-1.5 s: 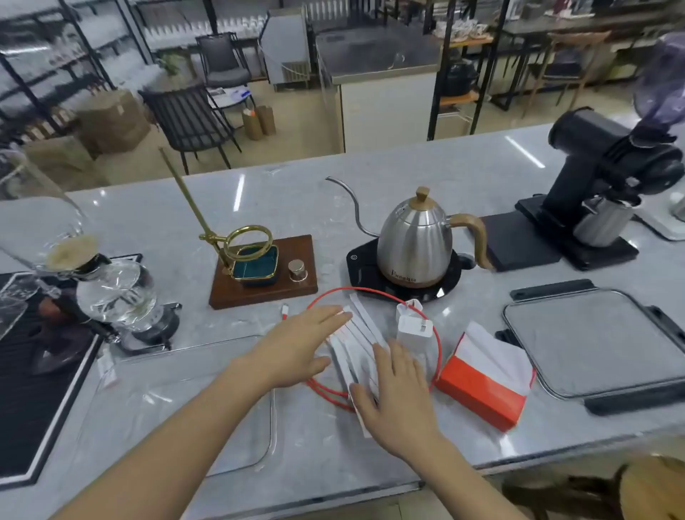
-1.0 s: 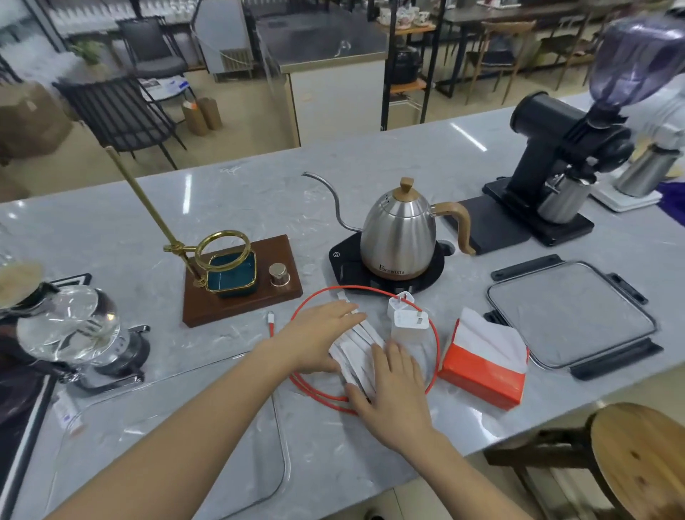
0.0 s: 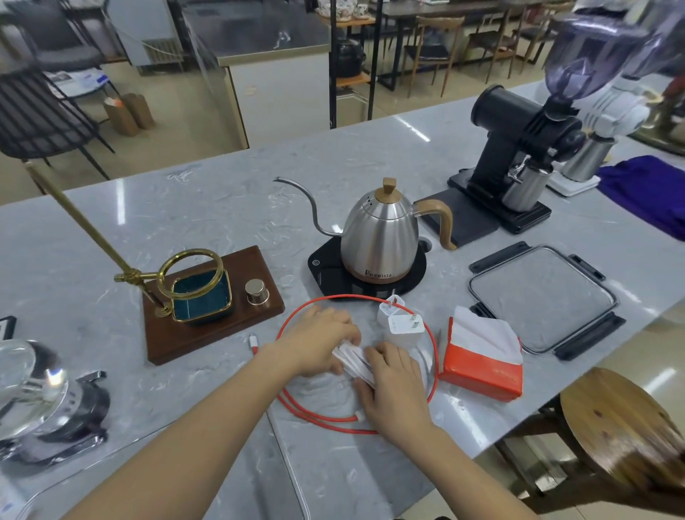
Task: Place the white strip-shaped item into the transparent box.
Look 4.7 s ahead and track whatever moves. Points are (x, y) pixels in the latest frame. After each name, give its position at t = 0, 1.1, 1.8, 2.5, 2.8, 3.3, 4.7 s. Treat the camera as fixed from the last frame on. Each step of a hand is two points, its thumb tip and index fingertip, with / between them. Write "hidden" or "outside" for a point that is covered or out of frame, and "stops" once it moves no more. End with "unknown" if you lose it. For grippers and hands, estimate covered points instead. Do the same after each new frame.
bundle of white paper-wrapped straws: (354, 360) (352, 363) (355, 365) (358, 343) (368, 330) (375, 333) (386, 348)
left hand: (344, 369)/(357, 340) (330, 354)/(345, 355) (345, 363)/(351, 361) (339, 322)/(339, 319) (352, 300)/(356, 296) (365, 307)/(367, 300) (341, 337)/(388, 342)
right hand: (358, 381)/(362, 356) (371, 368)/(369, 355) (367, 373)/(369, 362) (357, 358)/(375, 373) (350, 339)/(373, 361) (346, 339)/(367, 354) (368, 296)/(381, 330)

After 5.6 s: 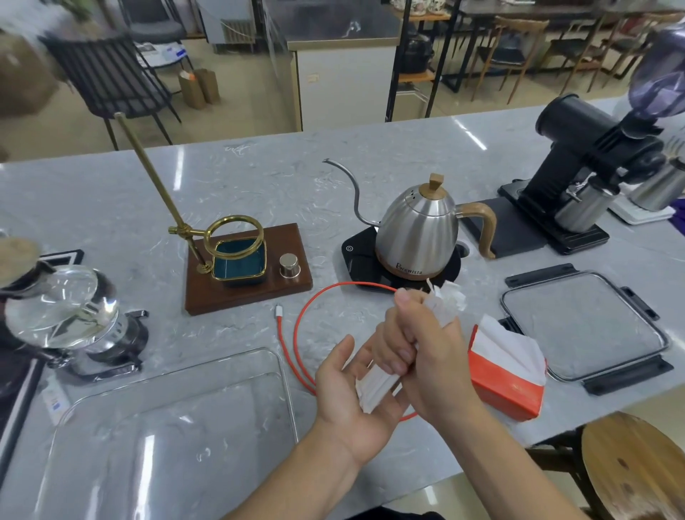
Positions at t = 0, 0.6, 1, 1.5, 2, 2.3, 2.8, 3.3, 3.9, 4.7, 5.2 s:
bundle of white paper-wrapped straws: (405, 350) (408, 360) (433, 378) (412, 385) (269, 416) (171, 437) (116, 446) (116, 458) (166, 460) outside outside
left hand: (360, 337)/(398, 340) (353, 349)/(396, 349) (382, 363)/(412, 369) (375, 394)/(377, 390) (214, 444)/(218, 437) (113, 460)/(128, 452) (64, 479)/(66, 461) (72, 485)/(81, 450) outside/(158, 462) outside outside
right hand: (391, 297)/(416, 333) (395, 322)/(411, 358) (426, 347)/(432, 380) (408, 341)/(404, 376) (265, 370)/(259, 408) (177, 383)/(169, 423) (138, 393)/(126, 423) (169, 430)/(178, 425) (207, 420)/(202, 434) (188, 506)/(208, 503) (210, 508)/(208, 497)

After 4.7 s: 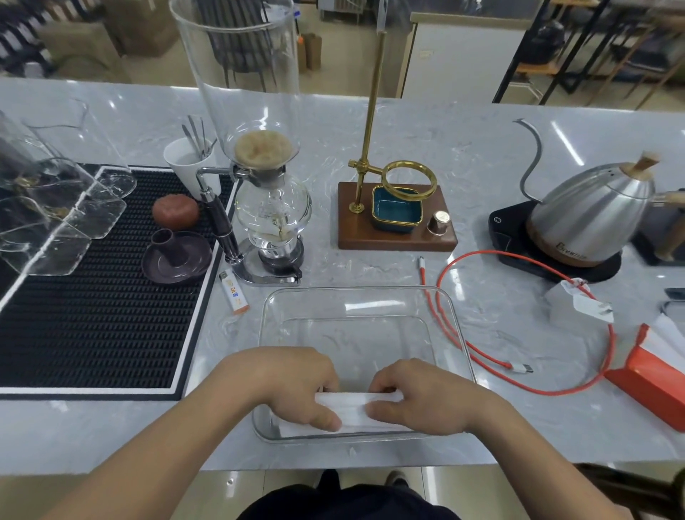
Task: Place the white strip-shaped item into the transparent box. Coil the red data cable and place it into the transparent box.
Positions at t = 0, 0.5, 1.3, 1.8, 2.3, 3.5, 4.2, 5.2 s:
red data cable: (521, 321) (521, 321) (521, 321) (521, 321) (521, 321) (521, 321) (524, 321) (564, 317)
left hand: (341, 423)/(317, 413) (330, 415)/(319, 411) (317, 426)/(324, 406) (321, 414)/(324, 402) (391, 366)/(387, 368) (536, 354)/(530, 343) (493, 353)/(508, 350) (552, 327)/(560, 309)
right hand: (366, 404)/(373, 408) (378, 412)/(372, 404) (378, 426)/(378, 408) (380, 400)/(369, 400) (408, 354)/(394, 339) (554, 360)/(539, 343) (522, 364)/(508, 358) (573, 340)/(584, 331)

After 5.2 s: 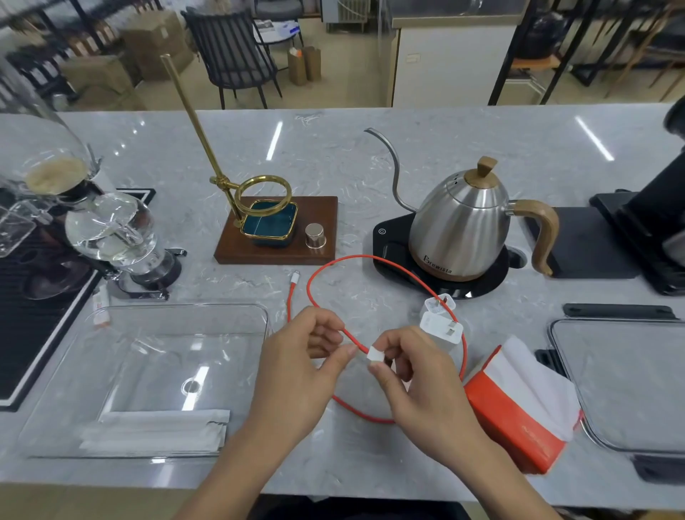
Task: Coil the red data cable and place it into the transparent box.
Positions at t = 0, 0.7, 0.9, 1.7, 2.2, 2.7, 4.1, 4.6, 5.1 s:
red data cable: (382, 338) (381, 338) (379, 338) (383, 328) (384, 325) (372, 291) (379, 357) (369, 313) (352, 295)
left hand: (353, 349)/(346, 331) (336, 337)/(332, 323) (334, 336)/(337, 315) (328, 337)/(333, 310) (327, 336)/(332, 310) (309, 287)/(298, 259) (348, 344)/(379, 333) (322, 290)/(268, 308) (275, 239)/(230, 277)
right hand: (374, 363)/(374, 354) (362, 371)/(365, 359) (354, 378)/(358, 366) (464, 312)/(465, 323) (464, 310)/(471, 306) (480, 293)/(482, 283) (424, 358)/(425, 365) (478, 347)/(487, 350) (526, 330)/(533, 338)

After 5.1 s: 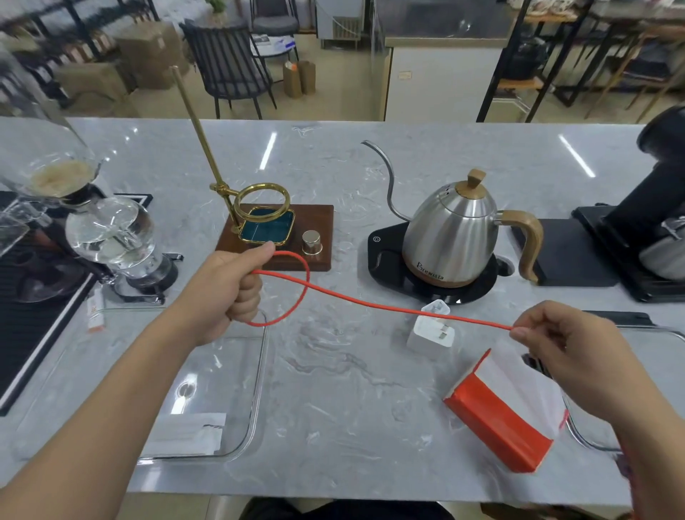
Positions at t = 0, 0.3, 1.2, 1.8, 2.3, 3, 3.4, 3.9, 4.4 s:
red data cable: (348, 299) (350, 290) (367, 251) (368, 260) (364, 312) (353, 312) (354, 315) (339, 292) (336, 288)
left hand: (276, 243)/(232, 278) (259, 228)/(220, 264) (290, 246)/(283, 276) (289, 243)/(302, 254) (319, 234)/(342, 238) (393, 330)/(381, 338) (344, 300)/(289, 335) (283, 253)/(269, 290) (277, 246)/(278, 270)
right hand: (513, 332)/(519, 339) (507, 346)/(502, 346) (601, 292)/(596, 282) (531, 327)/(539, 327) (443, 365)/(445, 368) (446, 358)/(449, 363) (483, 343)/(480, 342) (524, 316)/(529, 307) (495, 338)/(496, 331)

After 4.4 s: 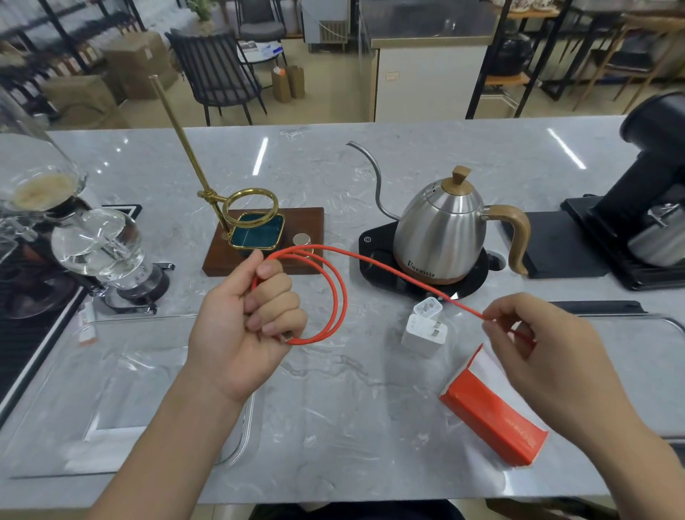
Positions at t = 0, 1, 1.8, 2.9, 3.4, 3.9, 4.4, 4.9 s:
red data cable: (323, 289) (386, 337) (366, 372) (274, 371) (170, 345) (117, 349) (122, 362) (133, 383)
left hand: (263, 251)/(263, 275) (388, 321)/(406, 365) (361, 306)/(379, 349) (260, 301)/(281, 338) (140, 318)/(185, 314) (98, 340)/(102, 322) (102, 349)/(102, 352) (91, 357)/(117, 349)
right hand: (485, 332)/(485, 326) (394, 350)/(412, 348) (382, 315)/(361, 306) (296, 311)/(274, 310) (207, 286)/(180, 290) (152, 311)/(130, 304) (155, 334)/(136, 330) (174, 363)/(158, 378)

